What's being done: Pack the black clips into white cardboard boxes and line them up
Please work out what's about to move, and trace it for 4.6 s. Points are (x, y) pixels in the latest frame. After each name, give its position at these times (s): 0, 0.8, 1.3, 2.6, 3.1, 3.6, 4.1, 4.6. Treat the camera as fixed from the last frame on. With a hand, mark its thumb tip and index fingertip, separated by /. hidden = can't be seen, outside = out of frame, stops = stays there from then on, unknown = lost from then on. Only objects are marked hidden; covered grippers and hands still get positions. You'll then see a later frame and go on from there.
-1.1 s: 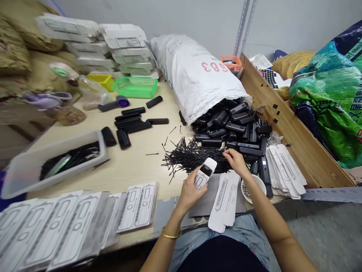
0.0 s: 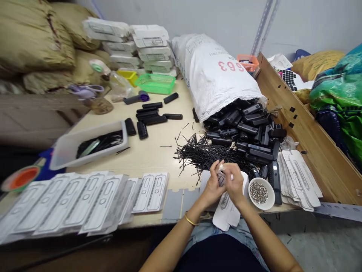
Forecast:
white cardboard box: (221, 178) (223, 177) hidden (144, 191) stops
black plastic clip: (222, 142) (222, 142) (222, 142) (220, 168) (222, 170) (220, 170) (218, 177) (215, 154)
white cardboard box: (223, 209) (223, 209) (223, 209) (223, 209) (223, 209) (223, 209) (223, 209) (225, 195)
right hand: (225, 170)/(223, 169) (226, 174)/(222, 170) (255, 187)/(254, 188) (237, 178)/(234, 178) (240, 175)/(239, 176) (239, 179)/(235, 179) (244, 182)/(243, 180) (240, 183)/(242, 180)

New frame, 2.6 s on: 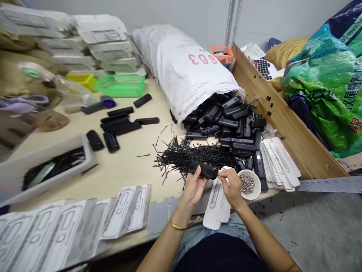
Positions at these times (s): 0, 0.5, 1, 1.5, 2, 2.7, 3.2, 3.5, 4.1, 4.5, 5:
black plastic clip: (203, 170) (205, 172) (202, 172) (200, 180) (197, 156) (199, 152) (199, 152) (199, 152) (199, 152) (209, 146) (194, 171)
white cardboard box: (213, 201) (213, 201) (213, 201) (213, 201) (213, 195) (221, 197) (217, 204) (211, 202) (199, 188) (183, 170) (193, 173)
left hand: (201, 166)/(203, 164) (201, 168)/(205, 165) (200, 169)/(198, 165) (199, 182)/(196, 174) (199, 155)/(195, 150) (224, 178)/(219, 165) (220, 178)/(208, 164) (219, 176)/(204, 163) (200, 186)/(196, 177) (188, 178)/(181, 165) (198, 178)/(191, 161)
right hand: (221, 177)/(219, 177) (223, 174)/(222, 174) (223, 178)/(220, 178) (230, 179)/(229, 176) (228, 179)/(229, 176) (230, 168)/(229, 166) (221, 165)/(220, 168) (219, 169)/(217, 171) (197, 161)/(198, 161) (213, 151)/(211, 146) (220, 160)/(219, 162)

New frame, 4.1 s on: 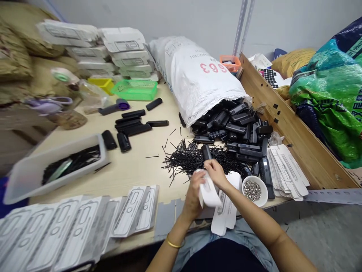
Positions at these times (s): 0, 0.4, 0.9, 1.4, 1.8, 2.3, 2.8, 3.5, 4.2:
black plastic clip: (207, 155) (217, 150) (203, 174) hidden hidden hidden hidden hidden hidden
white cardboard box: (208, 190) (192, 172) (202, 176) (220, 176) (220, 180) (207, 186) (208, 184) (150, 201) (150, 201)
left hand: (208, 189)/(204, 180) (195, 180)/(189, 167) (206, 181)/(199, 164) (217, 182)/(213, 163) (220, 186)/(217, 173) (224, 186)/(210, 166) (222, 185)/(212, 170) (165, 179)/(163, 165) (201, 155)/(203, 147)
right hand: (205, 164)/(205, 164) (220, 155)/(219, 150) (226, 165)/(226, 166) (221, 167)/(220, 168) (219, 166)/(222, 161) (218, 173)/(215, 174) (217, 182)/(213, 177) (250, 184)/(248, 185) (252, 184)/(247, 181)

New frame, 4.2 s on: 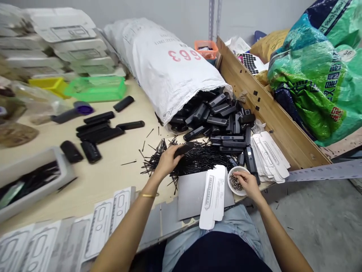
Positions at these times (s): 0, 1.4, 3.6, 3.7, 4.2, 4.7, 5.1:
black plastic clip: (184, 149) (190, 173) hidden (179, 184) (175, 170) (192, 163) (192, 163)
white cardboard box: (209, 199) (209, 199) (209, 199) (209, 199) (209, 199) (207, 207) (206, 216)
left hand: (182, 154)/(184, 146) (190, 169)/(193, 164) unknown
right hand: (237, 175)/(233, 174) (210, 177)/(208, 178) (220, 178)/(218, 178) (220, 176)/(218, 177) (221, 181)/(221, 173) (215, 171)/(218, 172) (220, 179)/(224, 180)

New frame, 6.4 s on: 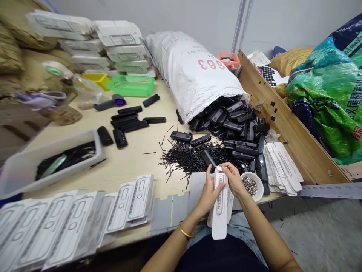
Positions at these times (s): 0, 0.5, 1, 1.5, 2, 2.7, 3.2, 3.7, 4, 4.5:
black plastic clip: (208, 159) (208, 159) (214, 164) (203, 168) (209, 171) hidden hidden hidden hidden hidden
white cardboard box: (219, 202) (216, 192) (195, 174) (199, 173) (209, 172) (208, 176) (211, 178) (115, 211) (112, 207) (112, 207)
black plastic clip: (201, 140) (201, 140) (201, 140) (201, 140) (201, 140) (201, 140) (201, 140) (201, 140) (203, 138) (201, 151)
thin black pin: hidden hidden hidden (221, 163) (232, 155) hidden hidden hidden hidden hidden
left hand: (224, 181)/(210, 165) (216, 195)/(212, 176) (198, 181)/(195, 167) (203, 178)/(196, 163) (214, 178)/(206, 160) (216, 179)/(206, 162) (218, 179)/(209, 168) (152, 180)/(135, 172) (203, 147)/(202, 137) (203, 152)/(200, 144)
right hand: (223, 168)/(220, 169) (218, 168)/(216, 165) (222, 165)/(219, 157) (222, 162)/(222, 164) (238, 154)/(238, 153) (211, 177)/(209, 175) (215, 174)/(211, 172) (239, 176)/(237, 177) (249, 185)/(247, 187) (246, 184)/(244, 185)

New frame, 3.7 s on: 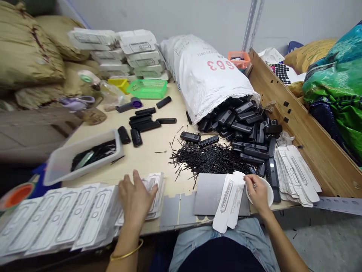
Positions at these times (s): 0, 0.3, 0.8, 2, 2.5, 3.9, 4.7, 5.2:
black plastic clip: (209, 141) (211, 139) (208, 152) (215, 170) (214, 171) (213, 164) stops
white cardboard box: (225, 202) (225, 202) (225, 202) (225, 202) (225, 202) (225, 197) (224, 207) (225, 188)
left hand: (161, 178)/(148, 169) (210, 148)/(210, 137) (210, 153)/(208, 144) (213, 167)/(218, 162) (213, 168)/(217, 165) (230, 179)/(224, 165) (228, 183)/(210, 164) (223, 195)/(220, 175)
right hand: (247, 179)/(244, 180) (258, 189)/(256, 191) (254, 188)/(252, 189) (233, 177)/(232, 177) (229, 184)/(227, 178) (233, 171)/(232, 169) (228, 169)/(225, 172) (229, 169)/(226, 166)

